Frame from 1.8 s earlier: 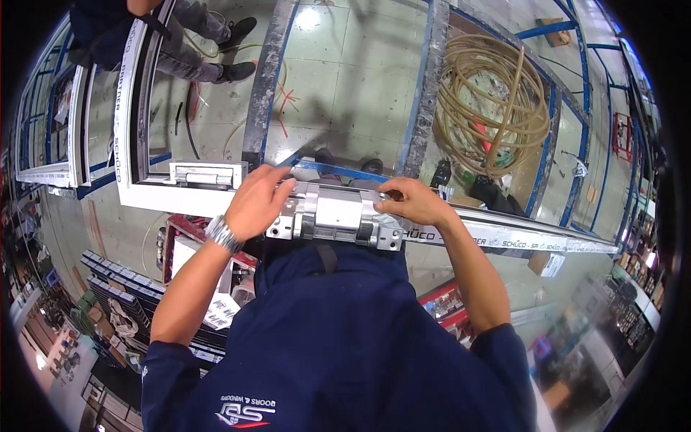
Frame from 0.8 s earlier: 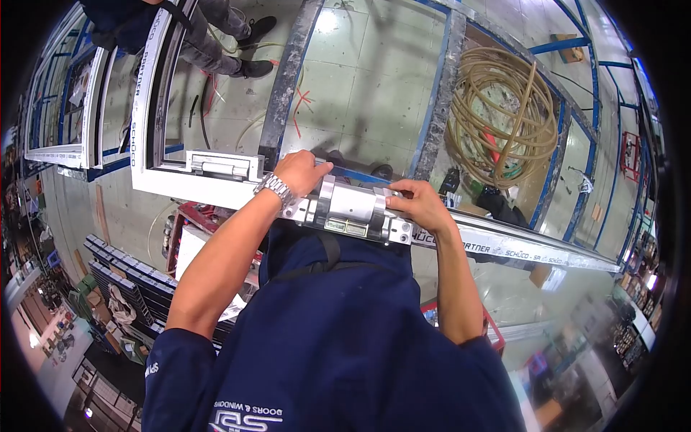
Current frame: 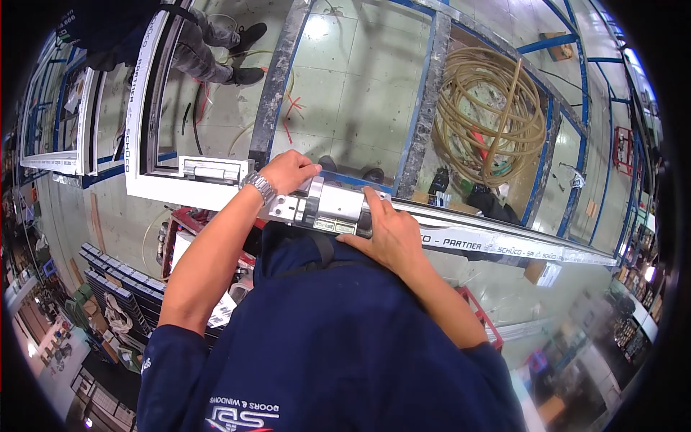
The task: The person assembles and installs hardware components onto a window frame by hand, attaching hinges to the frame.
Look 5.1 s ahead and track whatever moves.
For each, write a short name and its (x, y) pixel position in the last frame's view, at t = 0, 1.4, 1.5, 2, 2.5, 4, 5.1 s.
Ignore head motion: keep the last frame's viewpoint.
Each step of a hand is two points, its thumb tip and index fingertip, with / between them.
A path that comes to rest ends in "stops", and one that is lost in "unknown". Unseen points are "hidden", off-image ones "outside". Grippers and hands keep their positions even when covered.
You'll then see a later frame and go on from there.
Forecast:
silver concealed hinge: (337, 208) (349, 181) (355, 183) (411, 195) (422, 222) (487, 245) (480, 204)
left hand: (321, 169)/(305, 182) (324, 166)/(316, 173) (330, 166)/(323, 175) (376, 155)/(381, 170) (403, 170)/(423, 189) (386, 207)/(386, 180) (303, 218)/(298, 193)
right hand: (342, 242)/(371, 192) (367, 201)/(375, 173) (371, 204)/(380, 175) (433, 220)/(434, 202) (439, 252)/(433, 239) (502, 286)/(457, 242) (477, 218)/(462, 204)

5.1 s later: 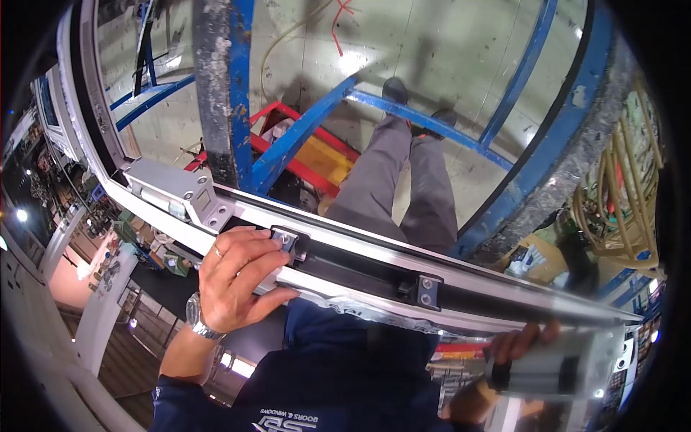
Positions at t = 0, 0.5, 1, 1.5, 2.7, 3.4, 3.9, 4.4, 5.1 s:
silver concealed hinge: (559, 365) (556, 366) (557, 364) (553, 363) (545, 367) (545, 370) (548, 369) (549, 367) (543, 373)
left hand: (293, 291)/(282, 255) (289, 301)/(301, 279) (255, 265)/(263, 246) (284, 239)/(287, 223) (312, 280)/(340, 221) (309, 279)/(328, 225) (315, 291)/(340, 233) (326, 321)/(344, 269) (293, 305)/(282, 245)
right hand: (538, 387)/(546, 334) (517, 405)/(543, 339) (558, 366)/(546, 340) (559, 367)/(545, 338) (550, 368)/(540, 340) (546, 364)/(538, 345) (545, 368)/(536, 344) (545, 363)/(535, 343) (543, 376)/(533, 341)

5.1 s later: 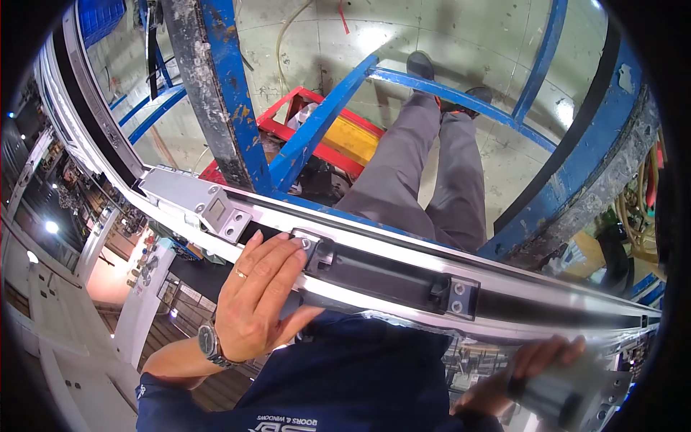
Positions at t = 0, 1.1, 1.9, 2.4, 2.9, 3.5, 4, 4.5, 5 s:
silver concealed hinge: (567, 391) (571, 386) (566, 391) (539, 367) outside outside outside outside outside
left hand: (316, 312)/(301, 252) (368, 339)/(387, 279) (405, 348)/(422, 305) outside outside/(372, 387) outside outside/(214, 393) (196, 394)/(242, 370) (149, 376)/outside
right hand: (566, 393)/(563, 354) (576, 378)/(563, 360) (573, 382)/(559, 359) outside/(522, 330) outside/(394, 384) outside/(415, 404) outside/(393, 427) outside outside

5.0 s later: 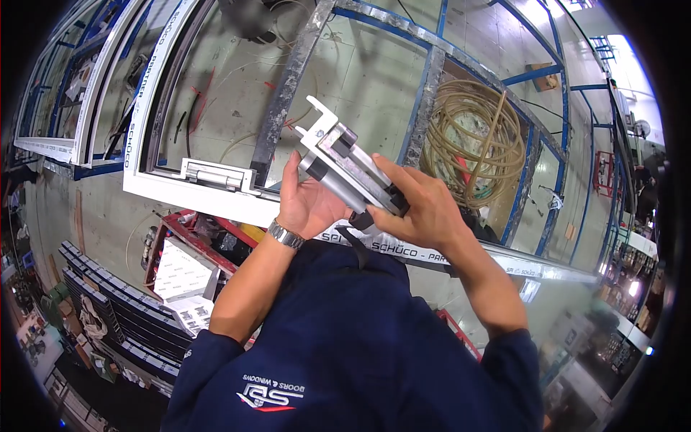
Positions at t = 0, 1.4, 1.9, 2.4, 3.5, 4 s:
silver concealed hinge: (348, 171) (350, 221) (369, 259) (390, 295) (426, 324) (431, 306)
left hand: (287, 149)/(351, 143) (282, 192)/(359, 190) (305, 236)/(363, 214) (368, 295)/(378, 260) (407, 332)/(402, 289) (424, 287)/(421, 257)
right hand: (374, 214)/(377, 156) (377, 264)/(381, 225) (404, 270)/(416, 242) (423, 296)/(433, 261) (452, 313)/(438, 295) (486, 316)/(457, 281)

